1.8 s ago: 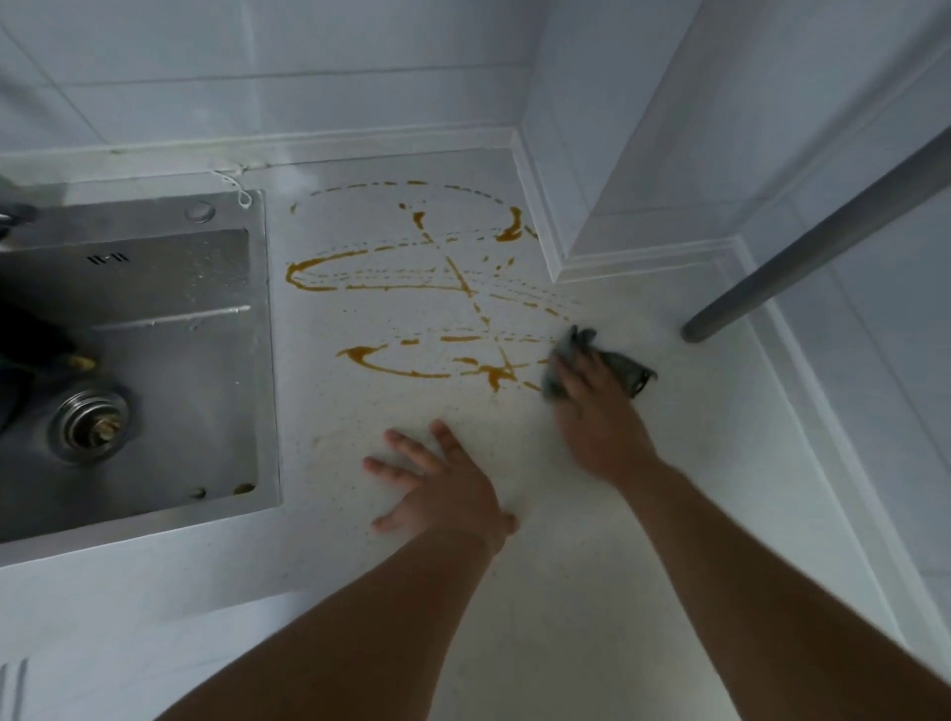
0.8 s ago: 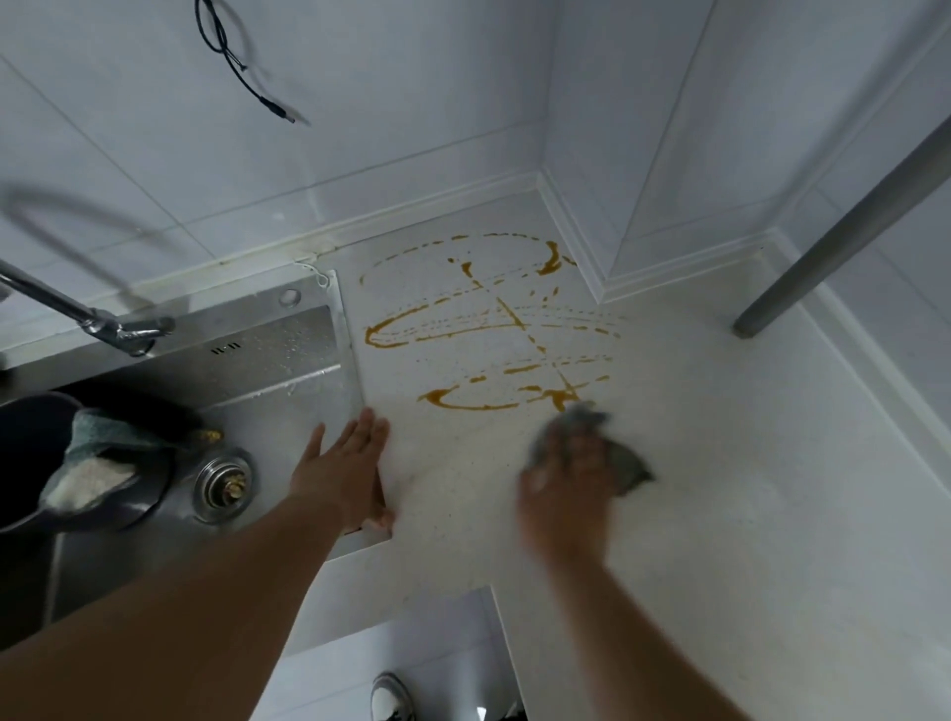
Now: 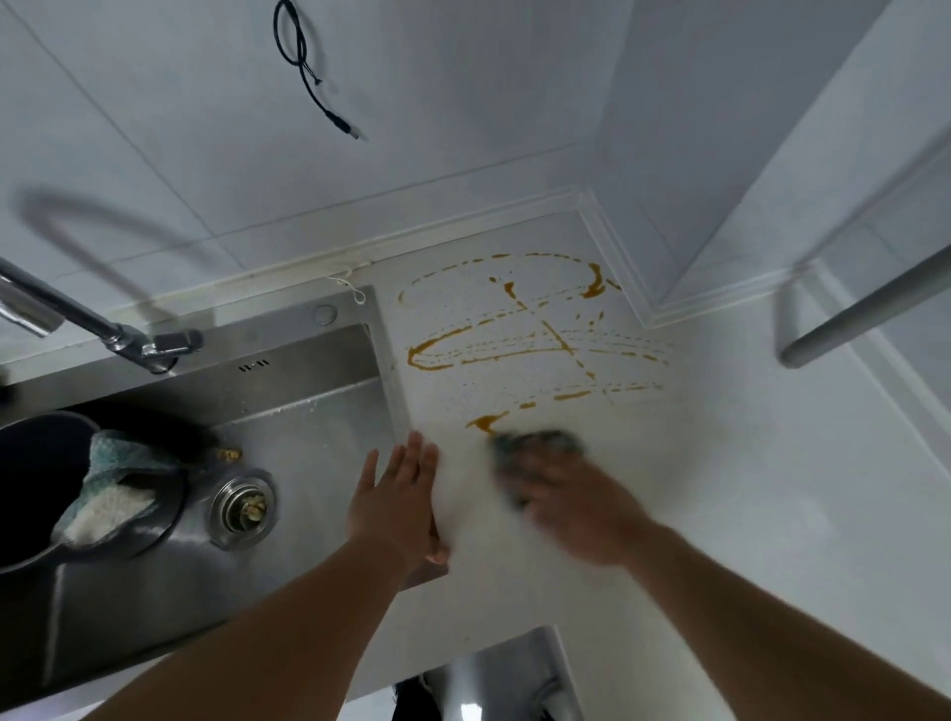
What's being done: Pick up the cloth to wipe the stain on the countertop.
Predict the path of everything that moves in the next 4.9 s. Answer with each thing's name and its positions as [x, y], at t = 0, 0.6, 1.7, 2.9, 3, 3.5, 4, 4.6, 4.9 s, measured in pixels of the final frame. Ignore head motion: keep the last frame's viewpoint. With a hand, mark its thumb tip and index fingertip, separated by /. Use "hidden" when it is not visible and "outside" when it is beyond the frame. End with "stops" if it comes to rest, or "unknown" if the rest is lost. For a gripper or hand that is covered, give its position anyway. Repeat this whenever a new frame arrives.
grey-green cloth: [532, 458] [617, 398] [591, 382] [539, 336] [584, 305] [518, 347] [507, 335] [440, 367] [411, 314]
left hand: [449, 542]/[427, 434] [408, 418]/[400, 388] [413, 444]/[402, 393] [402, 439]/[384, 344] [399, 439]/[383, 344] [407, 436]/[382, 341] [404, 437]/[379, 342] stops
right hand: [527, 495]/[504, 467] [580, 406]/[590, 374] [544, 391]/[567, 362] [511, 360]/[511, 331] [564, 327]/[559, 299] [510, 377]/[495, 347] [504, 361]/[484, 329] [430, 407]/[411, 369] [385, 341]/[384, 313]

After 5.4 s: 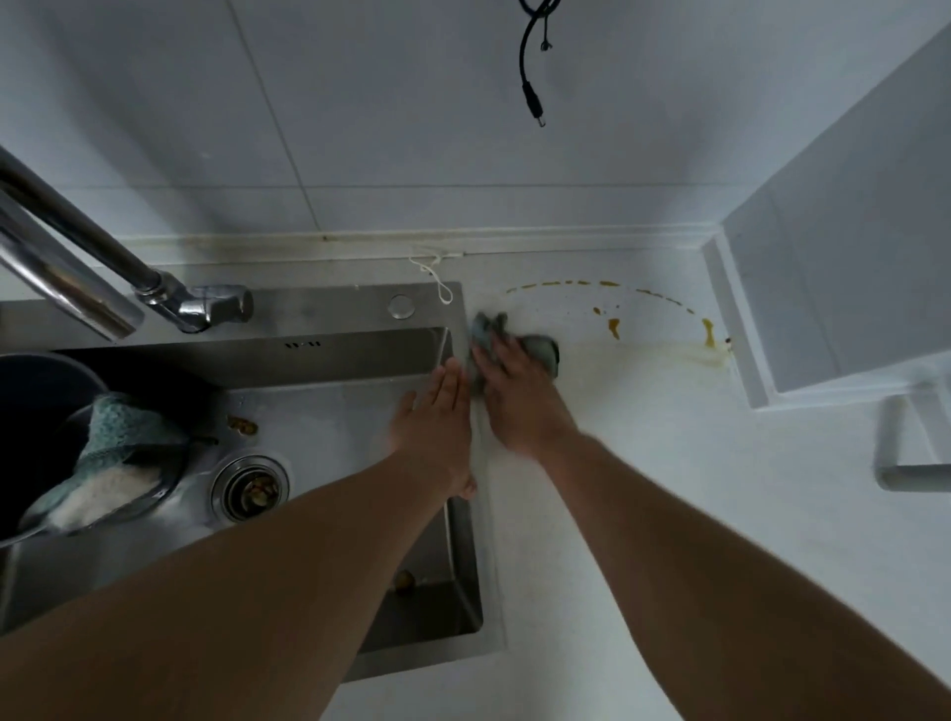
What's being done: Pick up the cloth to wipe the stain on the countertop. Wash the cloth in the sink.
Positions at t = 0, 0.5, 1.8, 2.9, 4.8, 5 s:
grey-green cloth: [513, 349] [516, 455] [477, 265] [623, 299] [348, 544] [278, 521]
left hand: [473, 481]/[461, 363] [468, 484]/[408, 380] [459, 379]/[447, 292] [500, 412]/[504, 320] [160, 328]/[182, 321] [186, 305]/[219, 313]
right hand: [487, 382]/[478, 336] [526, 478]/[489, 463] [462, 285]/[466, 257] [616, 322]/[624, 297] [355, 508]/[358, 495] [280, 472]/[304, 474]

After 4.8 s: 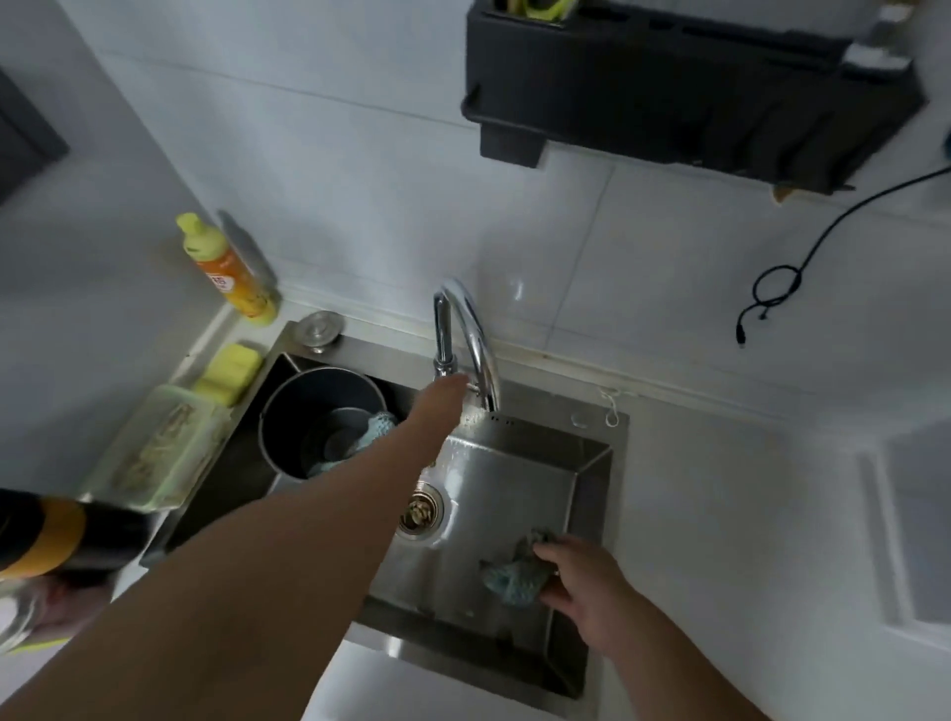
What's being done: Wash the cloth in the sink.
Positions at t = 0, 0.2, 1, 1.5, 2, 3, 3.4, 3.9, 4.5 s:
grey-green cloth: [519, 574] [487, 537] [492, 481] [507, 468] [484, 498] [500, 482] [490, 483] [493, 476] [471, 481]
left hand: [462, 393]/[464, 389] [474, 382]/[482, 389] [484, 452]/[500, 456] [497, 444]/[516, 456] [491, 445]/[506, 455] [496, 459]/[511, 461] [449, 461]/[468, 458] [481, 483]/[500, 465] [459, 413]/[466, 426]
right hand: [531, 551]/[533, 543] [500, 506]/[507, 513] [504, 498]/[502, 453] [504, 443]/[495, 443] [478, 445]/[469, 452] [506, 457]/[496, 445] [527, 462]/[522, 469] [488, 446]/[472, 451] [496, 466]/[498, 483]

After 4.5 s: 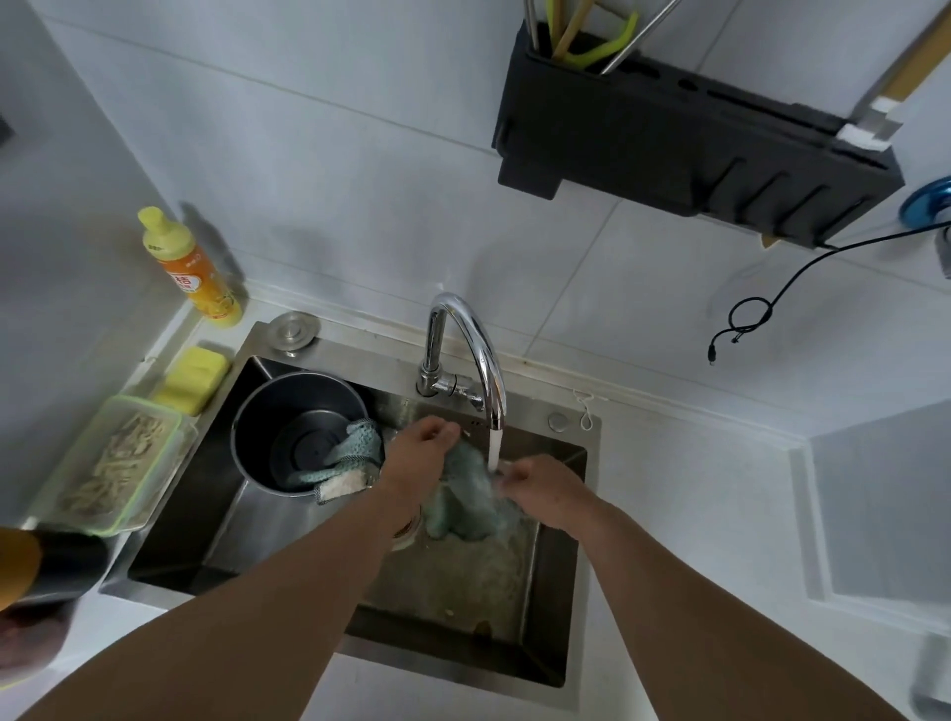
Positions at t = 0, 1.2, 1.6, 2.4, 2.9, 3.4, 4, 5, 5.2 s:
grey-green cloth: [468, 495] [500, 480] [490, 493] [507, 490] [533, 530] [485, 496] [495, 483] [483, 497] [483, 495]
left hand: [456, 428]/[464, 441] [495, 485]/[505, 483] [480, 471]/[477, 466] [516, 478]/[524, 471] [498, 477]/[504, 471] [465, 441]/[511, 471] [488, 475]/[505, 487] [453, 481]/[470, 477] [421, 491]/[427, 497]
right hand: [492, 479]/[493, 494] [494, 484]/[490, 482] [514, 471]/[496, 463] [514, 496]/[488, 490] [571, 541]/[549, 530] [486, 476]/[481, 458] [514, 462]/[500, 456] [486, 463]/[467, 468] [488, 447]/[482, 461]

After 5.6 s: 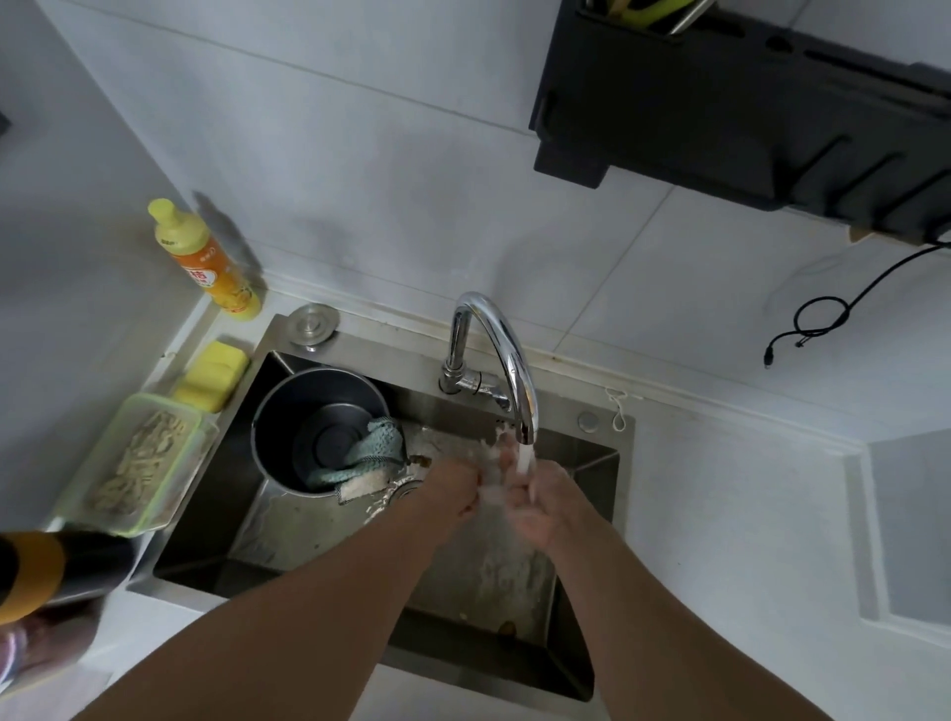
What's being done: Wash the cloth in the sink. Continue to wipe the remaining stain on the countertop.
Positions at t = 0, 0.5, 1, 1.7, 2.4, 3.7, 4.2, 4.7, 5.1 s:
grey-green cloth: [511, 500] [510, 494] [509, 470] [570, 512] hidden [778, 652] outside outside [917, 605]
left hand: [474, 471]/[481, 477] [476, 468]/[491, 474] [473, 468]/[484, 468] [475, 436]/[481, 438] [465, 471]/[469, 477] [761, 581]/[764, 552] outside outside [915, 563]/[881, 594]
right hand: [510, 457]/[496, 455] [513, 445]/[501, 462] [501, 438]/[492, 443] [547, 502]/[530, 515] [571, 472]/[541, 503] [839, 709]/[814, 683] outside outside outside

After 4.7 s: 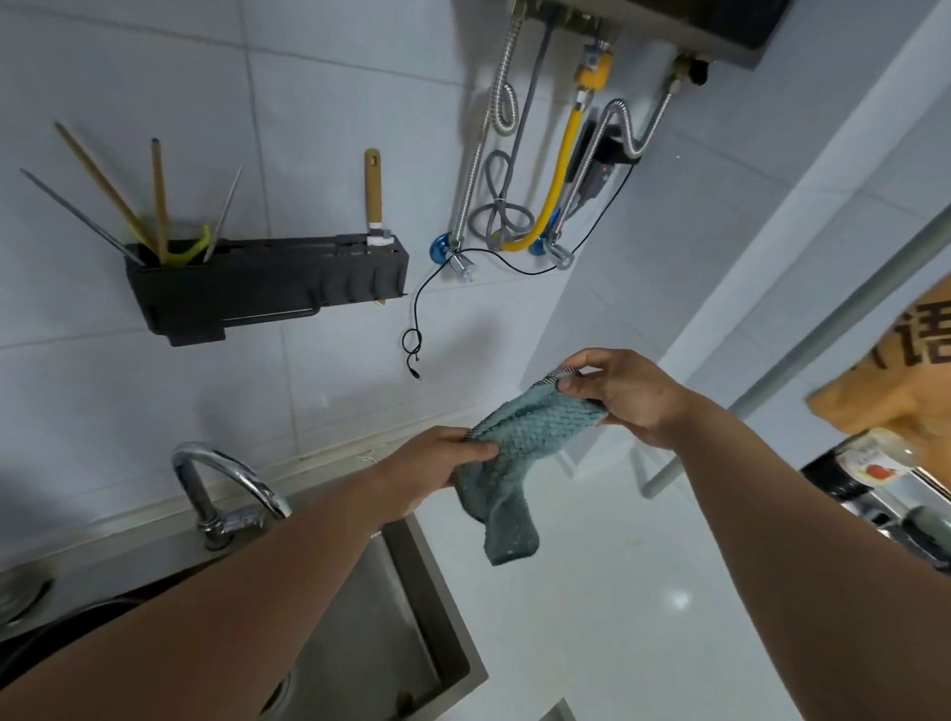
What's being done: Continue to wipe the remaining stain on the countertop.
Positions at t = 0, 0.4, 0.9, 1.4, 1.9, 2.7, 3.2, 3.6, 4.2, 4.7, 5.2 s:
grey-green cloth: [517, 453] [503, 443] [519, 453] [494, 469] [480, 461] [461, 482] [458, 478] [469, 462] [446, 465] [479, 426] [431, 443]
left hand: [495, 452]/[498, 454] [486, 426]/[495, 450] [474, 448]/[482, 440] [448, 475]/[458, 450] [473, 458]/[486, 453] [417, 456]/[440, 445] [397, 481]/[416, 466] [478, 478]/[471, 453] [386, 493]/[392, 502] [410, 472]/[396, 466] [410, 481]/[393, 474]
right hand: [555, 383]/[555, 381] [537, 390]/[526, 385] [558, 421]/[538, 429] [510, 455]/[510, 458] [498, 442]/[491, 438] [478, 470]/[473, 465] [491, 460]/[494, 469] [460, 468]/[461, 471] [441, 502]/[432, 478] [468, 447]/[459, 430] [432, 476]/[411, 464]

